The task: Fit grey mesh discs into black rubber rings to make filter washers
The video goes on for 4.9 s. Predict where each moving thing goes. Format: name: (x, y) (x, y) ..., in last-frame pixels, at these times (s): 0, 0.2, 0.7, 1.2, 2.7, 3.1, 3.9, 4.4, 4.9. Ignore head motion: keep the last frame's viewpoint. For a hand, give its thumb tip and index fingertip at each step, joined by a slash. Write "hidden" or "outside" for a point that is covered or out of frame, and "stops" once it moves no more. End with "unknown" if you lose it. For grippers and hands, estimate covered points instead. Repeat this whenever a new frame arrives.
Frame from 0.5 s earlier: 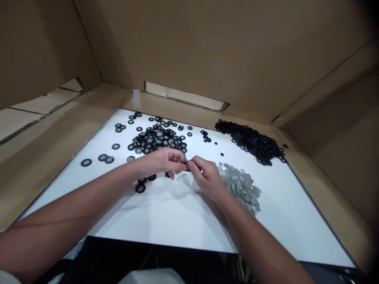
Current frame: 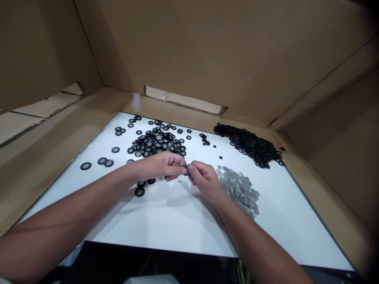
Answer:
black rubber ring: (187, 170) (187, 172) (187, 164) (188, 170) (217, 147) (242, 175) (218, 159) (237, 145) hidden
grey mesh disc: (186, 170) (186, 171) (186, 164) (186, 170) (183, 154) (182, 160) (182, 163) (183, 168) (181, 167)
left hand: (189, 172)/(183, 175) (188, 172)/(182, 175) (188, 165)/(185, 167) (190, 170)/(182, 174) (180, 157)/(183, 159) (180, 164)/(186, 165) (181, 166)/(186, 168) (182, 169)/(187, 173) (181, 169)/(186, 172)
right hand: (188, 165)/(195, 179) (189, 166)/(195, 181) (187, 172)/(184, 161) (183, 177)/(187, 167) (218, 149)/(220, 150) (247, 157)/(247, 158) (215, 162)/(216, 161) (236, 146)/(235, 146) (246, 154)/(247, 153)

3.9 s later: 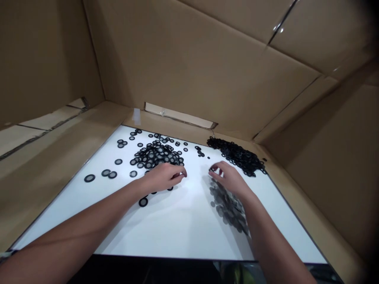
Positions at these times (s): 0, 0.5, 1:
black rubber ring: (213, 170) (227, 157) hidden
right hand: (210, 172)/(211, 171) (227, 158)/(226, 158) (236, 164)/(236, 163)

